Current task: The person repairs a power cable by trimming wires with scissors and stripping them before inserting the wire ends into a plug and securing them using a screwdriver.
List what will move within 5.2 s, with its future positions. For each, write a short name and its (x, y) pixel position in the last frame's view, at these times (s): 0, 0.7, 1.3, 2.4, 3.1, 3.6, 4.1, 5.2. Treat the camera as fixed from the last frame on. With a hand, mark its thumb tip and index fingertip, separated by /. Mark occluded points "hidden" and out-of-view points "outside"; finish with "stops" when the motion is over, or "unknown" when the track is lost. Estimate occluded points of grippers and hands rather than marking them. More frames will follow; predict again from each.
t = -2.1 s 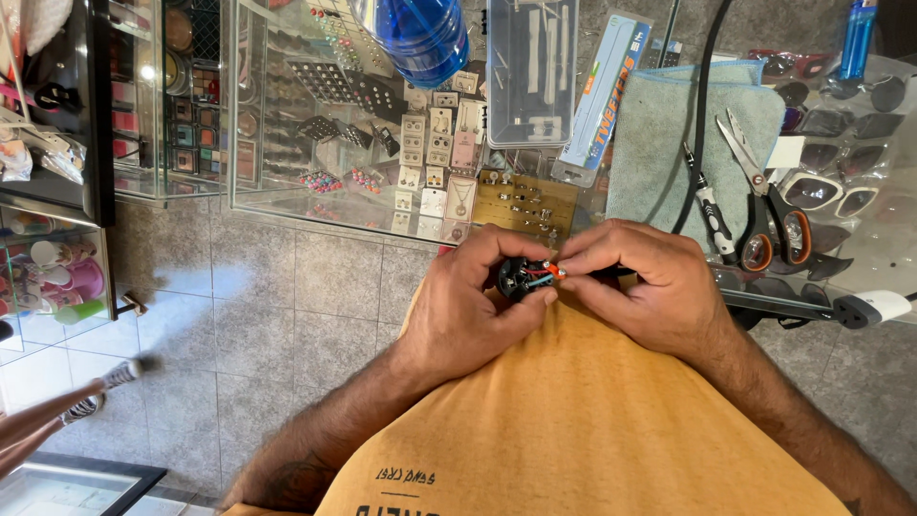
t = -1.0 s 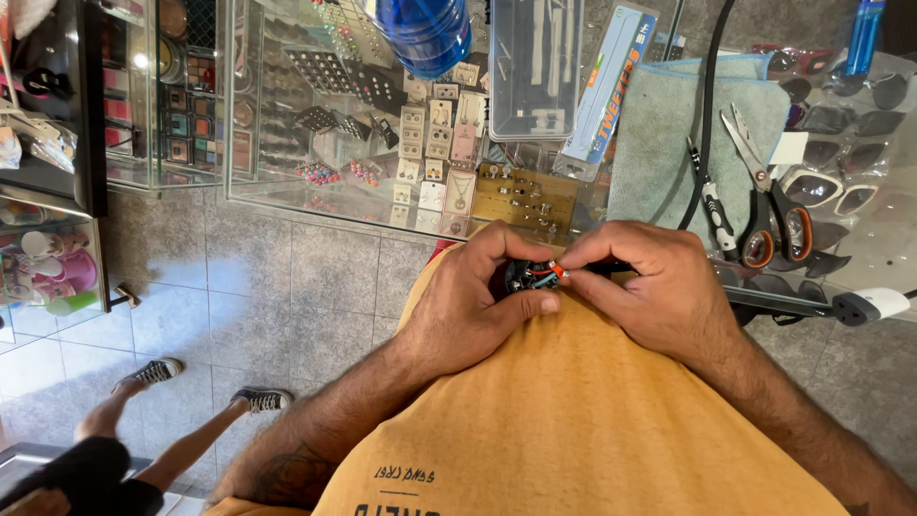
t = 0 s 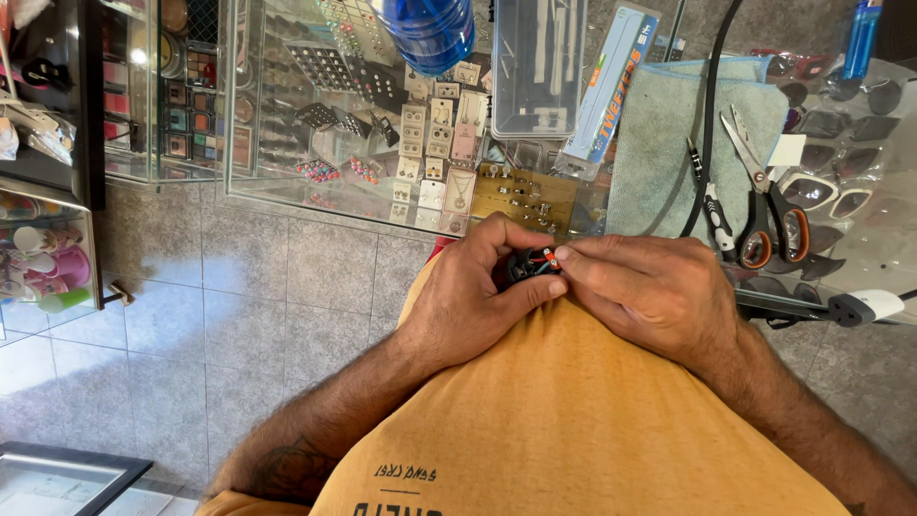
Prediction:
black plug insert with prongs: (527, 265) (521, 268) (524, 274) (528, 277) (525, 277) (528, 298) (525, 304) (513, 287)
black power cable: (708, 140) (709, 142) (707, 140) (699, 136) (699, 136) (654, 130) (636, 131) (656, 103)
black and white screwdriver: (714, 206) (714, 206) (714, 206) (714, 206) (714, 206) (836, 237) (581, 302) (573, 178)
left hand: (558, 286)/(546, 241) (547, 281)/(548, 248) (550, 289)/(548, 252) (554, 295)/(561, 256) (550, 293)/(553, 256) (539, 316)/(553, 278) (527, 325)/(546, 287) (533, 309)/(539, 265)
right hand: (576, 264)/(562, 270) (566, 261)/(558, 263) (566, 260)/(560, 259) (570, 282)/(577, 273) (741, 237)/(758, 222) (851, 256)/(837, 195) (662, 283)/(642, 261) (544, 193)/(547, 179)

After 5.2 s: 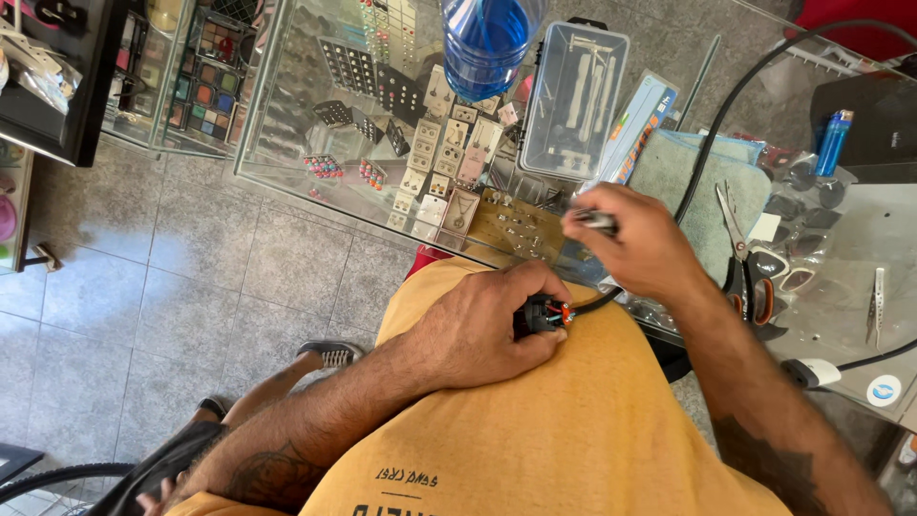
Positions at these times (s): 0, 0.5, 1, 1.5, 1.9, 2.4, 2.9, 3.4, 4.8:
black plug insert with prongs: (536, 315) (565, 315) (552, 325) (564, 330) (563, 325) (560, 325) (561, 323) (569, 325) (550, 320)
black power cable: (698, 172) (728, 160) (718, 165) (726, 169) (734, 167) (724, 172) (721, 174) (729, 179) (709, 177)
black and white screwdriver: (599, 222) (665, 273) (647, 290) (702, 313) (685, 299) (655, 323) (649, 283) (648, 303) (657, 315)
left hand: (554, 339)/(562, 298) (590, 302)/(599, 307) (568, 287)/(568, 296) (579, 307)/(586, 305) (573, 291)/(586, 288) (580, 297)/(578, 301) (577, 285)/(598, 281) (584, 292)/(607, 281) (579, 339)/(583, 314)
right hand: (564, 230)/(569, 217) (603, 284)/(601, 278) (636, 298)/(616, 270) (647, 317)/(618, 300) (634, 293)/(621, 282) (581, 307)/(587, 279) (643, 292)/(621, 260) (640, 318)/(619, 273) (679, 292)/(662, 298)

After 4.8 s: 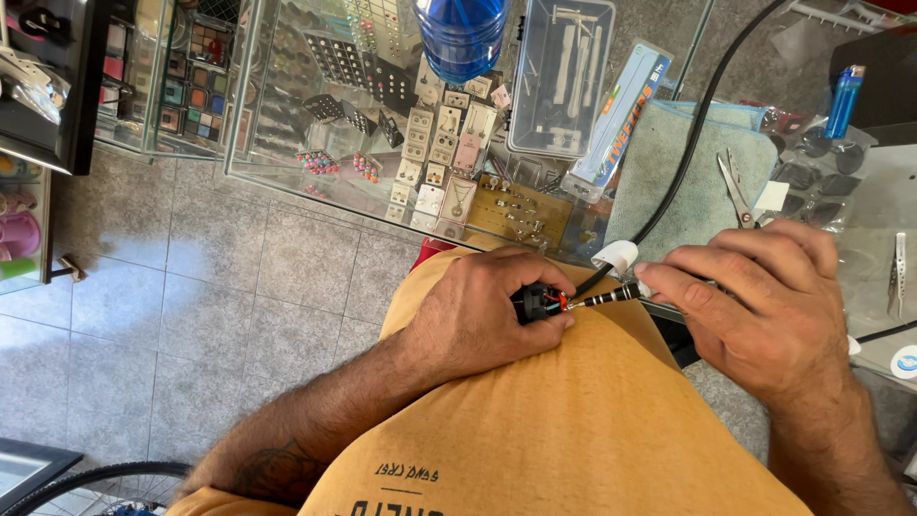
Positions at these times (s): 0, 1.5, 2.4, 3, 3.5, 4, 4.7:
black and white screwdriver: (635, 290) (616, 294) (613, 297) (615, 298) (617, 298) (617, 304) (608, 300)
left hand: (566, 320)/(569, 294) (539, 322)/(561, 293) stops
right hand: (666, 266)/(648, 273) (658, 265)/(672, 285) (675, 265)/(659, 283) (679, 271)/(667, 290) (689, 275)/(669, 286) (629, 321)/(676, 308) (666, 266)/(665, 297)

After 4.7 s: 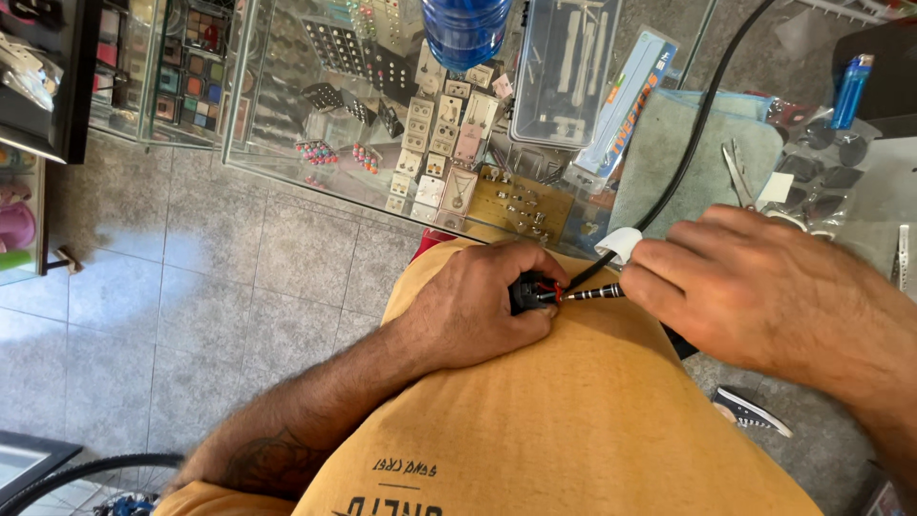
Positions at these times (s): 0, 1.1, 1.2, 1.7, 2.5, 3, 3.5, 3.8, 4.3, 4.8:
black plug insert with prongs: (532, 292) (530, 294) (529, 293) (530, 292) (535, 257) (512, 257) (500, 257) (511, 278) (530, 289) (514, 235)
white plug cover: (619, 244) (619, 244) (619, 244) (619, 244) (619, 231) (605, 252) (625, 245) (618, 259) (635, 253) (608, 243)
black power cable: (693, 139) (698, 142) (694, 139) (697, 141) (723, 145) (710, 154) (710, 162) (707, 166) (702, 184) (700, 142)
black and white screwdriver: (615, 291) (612, 292) (618, 289) (615, 296) (708, 225) stops
left hand: (542, 309)/(561, 285) (542, 311)/(561, 287) (541, 310)/(559, 285) (541, 311)/(561, 285) (554, 275)/(571, 246) (536, 273)/(550, 237) (521, 269)/(535, 231) (536, 290)/(542, 241) (559, 306)/(531, 273) (530, 264)/(514, 211)
right hand: (673, 257)/(671, 288) (622, 313)/(663, 287) (660, 282)/(681, 288) (621, 315)/(677, 296) (625, 254)/(619, 204) (600, 268)/(596, 233) (615, 265)/(614, 217) (616, 286)/(612, 234) (636, 283)/(620, 230) (612, 274)/(607, 233)

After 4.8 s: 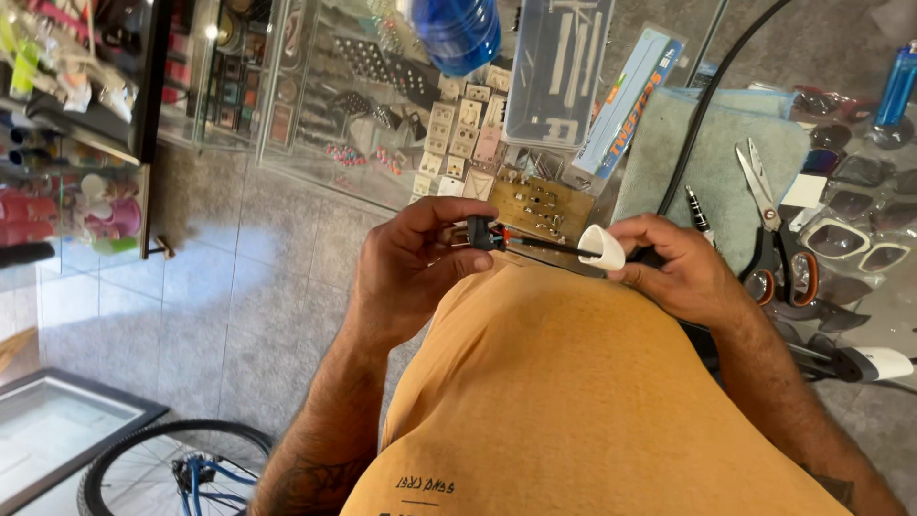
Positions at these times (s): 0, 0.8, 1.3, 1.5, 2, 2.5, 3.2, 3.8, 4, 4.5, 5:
black plug insert with prongs: (480, 234) (472, 196) (475, 206) (481, 207) (499, 209) (518, 238) (541, 265) (543, 252) (547, 252) (546, 246) (548, 256)
white plug cover: (602, 248) (565, 244) (536, 235) (536, 233) (550, 242) (563, 263) (589, 278) (586, 274) (584, 272) (593, 261) (592, 259)
black power cable: (688, 143) (656, 121) (645, 112) (646, 112) (660, 129) (687, 145) (703, 159) (708, 159) (713, 155) (730, 152) (724, 155)
left hand: (493, 263)/(482, 211) (473, 229)/(483, 168) (472, 240)/(486, 176) (480, 240)/(493, 173) (493, 226)/(510, 174) (504, 233)/(520, 206) (556, 292)/(550, 235) (543, 268)/(545, 220) (534, 267)/(548, 224) (534, 241)/(537, 233) (529, 236)/(531, 263)
right hand: (608, 280)/(605, 237) (573, 266)/(567, 224) (541, 263)/(541, 213) (545, 261)/(539, 214) (568, 259)/(552, 220) (584, 274)/(555, 246) (614, 284)/(574, 268) (615, 277)/(576, 268) (601, 296)/(583, 265) (603, 292)/(612, 249) (615, 282)/(596, 245)

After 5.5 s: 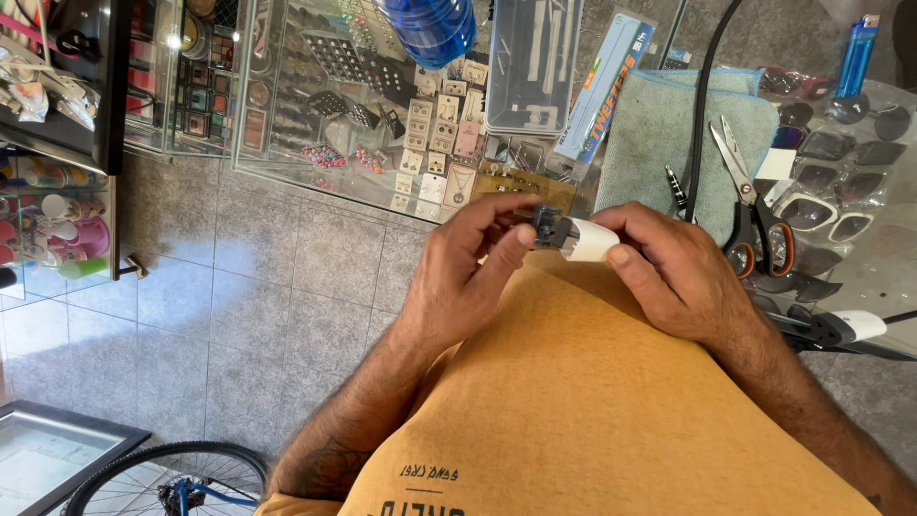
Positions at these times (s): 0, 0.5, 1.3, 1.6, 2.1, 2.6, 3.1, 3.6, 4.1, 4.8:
black plug insert with prongs: (549, 229) (540, 238) (539, 254) (538, 244) (537, 240) (550, 245) (558, 274) (568, 292) stops
white plug cover: (590, 239) (584, 239) (586, 248) (583, 249) (584, 247) (593, 246) (603, 270) (611, 281) stops
black power cable: (698, 133) (693, 132) (691, 135) (690, 134) (689, 133) (685, 128) (682, 119) stops
left hand: (527, 231)/(536, 204) (539, 262)/(536, 209) (545, 286)/(542, 228) (544, 265)/(536, 242) (541, 261)/(535, 233) (553, 273)/(545, 215) (559, 297)/(555, 239) (560, 305)/(568, 255) (561, 308)/(564, 255) (570, 308)/(568, 245)
right hand: (613, 248)/(592, 235) (607, 253)/(587, 237) (611, 251)/(583, 243) (611, 261)/(585, 239) (609, 256)/(582, 226) (614, 262)/(582, 223) (614, 292)/(591, 239) (619, 303)/(594, 248) stops

